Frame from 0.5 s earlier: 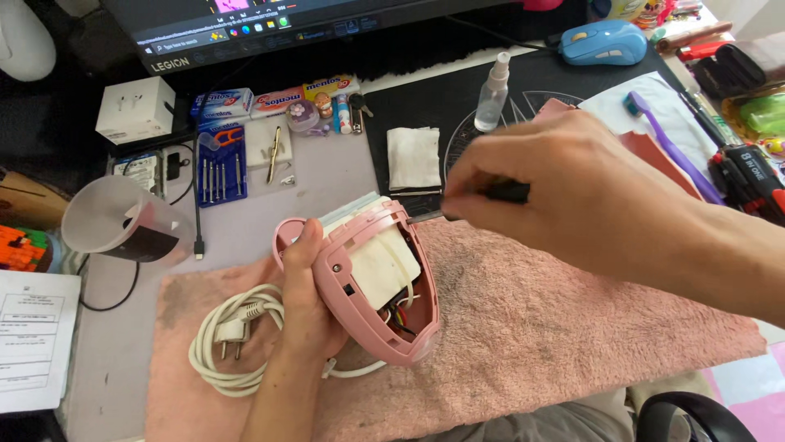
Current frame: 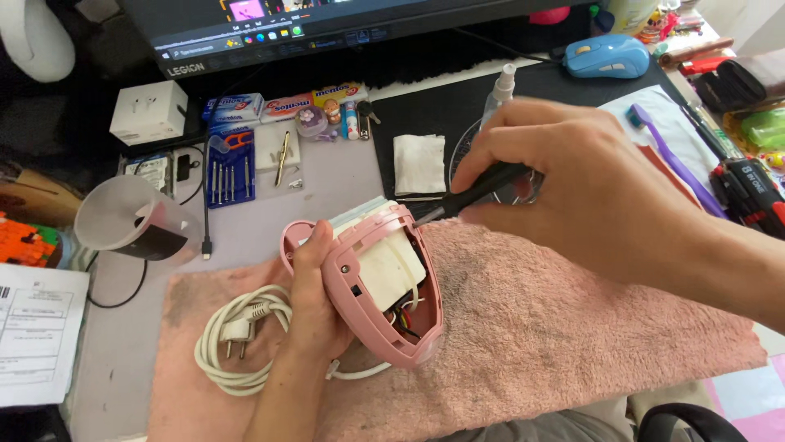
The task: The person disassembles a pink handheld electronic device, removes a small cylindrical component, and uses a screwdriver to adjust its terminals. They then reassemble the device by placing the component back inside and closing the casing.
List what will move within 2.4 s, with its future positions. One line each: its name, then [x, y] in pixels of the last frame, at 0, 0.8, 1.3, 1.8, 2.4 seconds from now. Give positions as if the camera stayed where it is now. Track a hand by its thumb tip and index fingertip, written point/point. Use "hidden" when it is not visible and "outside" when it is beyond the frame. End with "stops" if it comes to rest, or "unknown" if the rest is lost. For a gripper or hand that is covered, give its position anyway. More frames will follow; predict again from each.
pink handheld device with open casing: [379, 285] [374, 287] [377, 287] [374, 286] [420, 275]
black-handled screwdriver: [481, 190] [421, 261] [404, 254] [512, 258] hidden
left hand: [321, 224]/[386, 229] [321, 221]/[398, 219] [323, 218]/[395, 220] [327, 217]/[382, 230] [413, 182]/[428, 198]
right hand: [460, 209]/[462, 197] [404, 276]/[406, 256] [393, 258]/[399, 245] [499, 262]/[496, 242] [499, 179]/[445, 179]

